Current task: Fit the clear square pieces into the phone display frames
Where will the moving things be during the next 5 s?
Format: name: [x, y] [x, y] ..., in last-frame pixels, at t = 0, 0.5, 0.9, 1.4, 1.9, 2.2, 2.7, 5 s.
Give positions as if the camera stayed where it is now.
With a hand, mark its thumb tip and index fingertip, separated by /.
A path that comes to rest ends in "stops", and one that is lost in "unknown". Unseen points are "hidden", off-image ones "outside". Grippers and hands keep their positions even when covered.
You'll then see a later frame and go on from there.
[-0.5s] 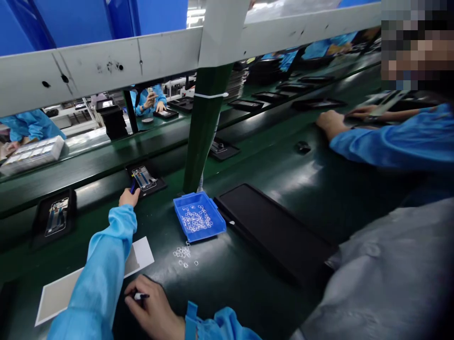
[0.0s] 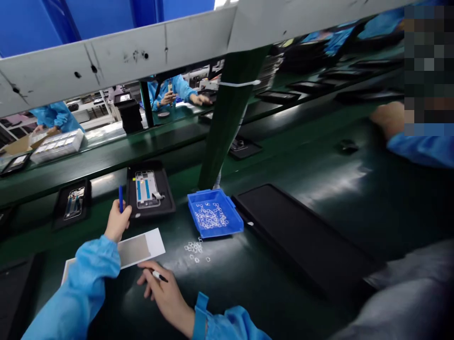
blue pen-like tool with cream tip: [121, 198] [82, 325] outside outside outside outside [113, 197] [179, 164]
black tweezers with white band: [157, 275] [185, 264] [165, 268] [159, 268] [157, 268] [187, 258] [154, 281] [137, 317]
black tray with phone display frame: [149, 189] [132, 273] [143, 305] [144, 305] [145, 308] [134, 290] [134, 182] [120, 188]
black tray with phone display frame: [242, 146] [242, 146] [242, 146] [242, 146] [242, 146] [242, 146] [242, 146] [180, 154]
left hand: [130, 205]/[127, 204] [104, 317]/[93, 313] outside outside outside [100, 335]/[88, 336] [122, 200]/[120, 199] [179, 172]/[174, 166]
right hand: [144, 269]/[137, 267] [178, 246]/[170, 238] [151, 266]/[155, 268] [146, 265]/[148, 268] [146, 264]/[147, 270] [178, 250]/[175, 249] [143, 279]/[134, 273] [133, 313]/[124, 304]

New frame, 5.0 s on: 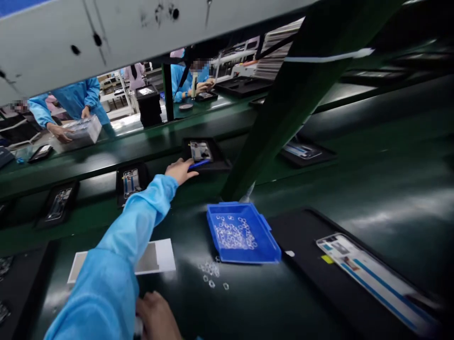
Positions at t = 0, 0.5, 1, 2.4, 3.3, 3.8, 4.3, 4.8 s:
blue pen-like tool with cream tip: [199, 164] outside outside outside outside outside outside [69, 302]
black tweezers with white band: [138, 326] [167, 278] [164, 256] hidden [152, 290] [143, 292] [132, 293] [86, 295]
black tray with phone display frame: [202, 153] [117, 281] outside outside stops
bunch of small dark parts: hidden hidden hidden outside outside outside [11, 334] [64, 328]
left hand: [197, 173]/[192, 165] outside outside outside outside/[2, 331] outside outside/[4, 337] [60, 319]/[63, 310]
right hand: [134, 320]/[126, 308] [160, 273]/[154, 264] [156, 254]/[154, 246] unknown

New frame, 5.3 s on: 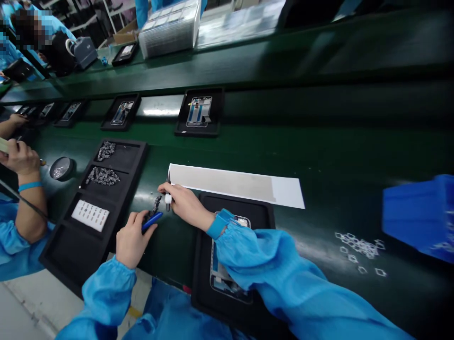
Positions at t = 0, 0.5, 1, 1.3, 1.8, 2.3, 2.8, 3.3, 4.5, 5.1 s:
blue pen-like tool with cream tip: [151, 221] [157, 203] [160, 200] [137, 207] [159, 256] [169, 234] [167, 214] [170, 221] [192, 209] [204, 228]
black tweezers with white band: [168, 194] [173, 194] [175, 192] [198, 192] [241, 227] [255, 238] [253, 231] [253, 230] outside [299, 240]
left hand: [151, 223]/[147, 212] [156, 206]/[156, 195] [159, 201]/[160, 197] [143, 198]/[151, 195] [185, 233]/[188, 248] [193, 231]/[193, 239] [187, 213]/[177, 211] [193, 218]/[185, 218] [211, 213]/[198, 208] [228, 224]/[230, 222]
right hand: [174, 200]/[158, 193] [174, 202]/[162, 194] [173, 199]/[163, 190] [182, 203]/[184, 189] [212, 232]/[218, 212] [220, 233]/[226, 218] [221, 225]/[230, 212] [225, 221]/[235, 209] outside [267, 228]/[278, 222]

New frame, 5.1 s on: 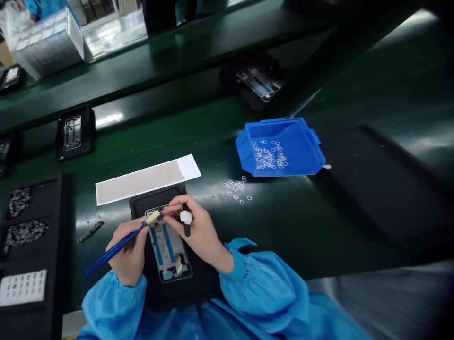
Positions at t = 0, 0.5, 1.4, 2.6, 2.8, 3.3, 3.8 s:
blue pen-like tool with cream tip: [122, 245] [133, 249] [138, 214] [147, 208] [148, 213] [135, 210] [137, 206]
black tweezers with white band: [186, 214] [186, 211] [182, 207] stops
left hand: [145, 226]/[142, 226] [153, 228]/[152, 228] [155, 213]/[150, 206] [162, 207]/[159, 201] [162, 210]/[158, 204] [154, 211]/[148, 204] [157, 208]/[150, 202]
right hand: [167, 216]/[172, 208] [167, 213]/[172, 203] [178, 206]/[168, 204] [179, 206]/[169, 202] stops

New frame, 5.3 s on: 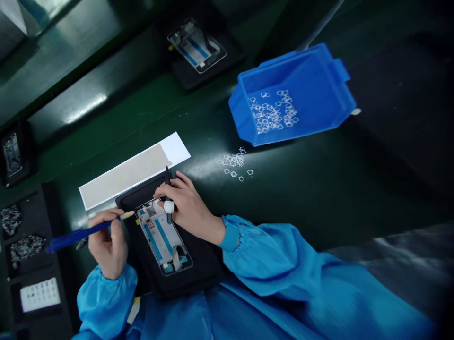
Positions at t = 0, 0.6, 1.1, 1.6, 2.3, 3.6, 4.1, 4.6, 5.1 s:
blue pen-like tool with cream tip: [89, 231] [153, 217] [153, 221] [157, 247] [159, 248] [110, 257] [64, 123] [145, 134] [169, 329]
black tweezers with white band: [169, 200] [166, 194] [172, 201] [183, 202] [175, 204] [225, 187] [178, 200] [211, 185] [205, 185]
black tray with phone display frame: [164, 238] [164, 238] [164, 238] [164, 238] [164, 238] [146, 228] [47, 120] outside outside
black tray with phone display frame: [197, 45] [197, 45] [197, 45] [197, 45] [197, 45] [197, 45] [197, 45] [147, 86] [182, 241]
left hand: [117, 215]/[116, 217] [142, 216]/[150, 199] [139, 215]/[148, 201] [144, 226]/[148, 217] [144, 226]/[149, 217] [120, 245]/[111, 225] [81, 131]/[74, 127] [131, 141]/[137, 132] [171, 311]/[174, 310]
right hand: [166, 199]/[156, 200] [160, 201]/[154, 196] [163, 195]/[153, 192] [162, 205]/[166, 204] [157, 204]/[164, 207] [202, 181]/[188, 176] [164, 199]/[155, 195] [200, 174]/[186, 165] [191, 178]/[188, 165]

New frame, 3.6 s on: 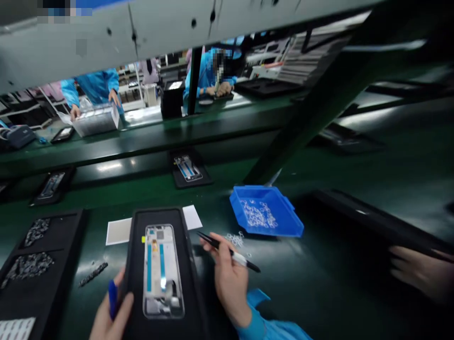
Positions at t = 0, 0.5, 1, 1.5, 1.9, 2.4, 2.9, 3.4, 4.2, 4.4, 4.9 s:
blue pen-like tool with cream tip: [113, 297] [126, 172] [179, 198] outside outside outside stops
black tweezers with white band: [233, 254] [194, 255] [222, 249] [218, 248] [206, 256] [204, 274] [209, 272] [203, 271] [199, 273] stops
black tray with phone display frame: [162, 272] [126, 169] [120, 187] stops
black tray with phone display frame: [188, 168] [188, 168] [188, 170] [182, 322] [181, 311] stops
left hand: [127, 288]/[125, 262] [134, 180]/[129, 176] [169, 199]/[174, 195] outside outside/[152, 332] outside/[145, 305] outside/[147, 306] outside/[148, 306] outside/[148, 307] stops
right hand: [216, 243]/[205, 237] [185, 249]/[175, 245] [216, 236]/[204, 229] [208, 238]/[206, 229] [193, 248]/[192, 238] [190, 259]/[181, 248] [195, 264]/[183, 263] [185, 265]/[188, 271] stops

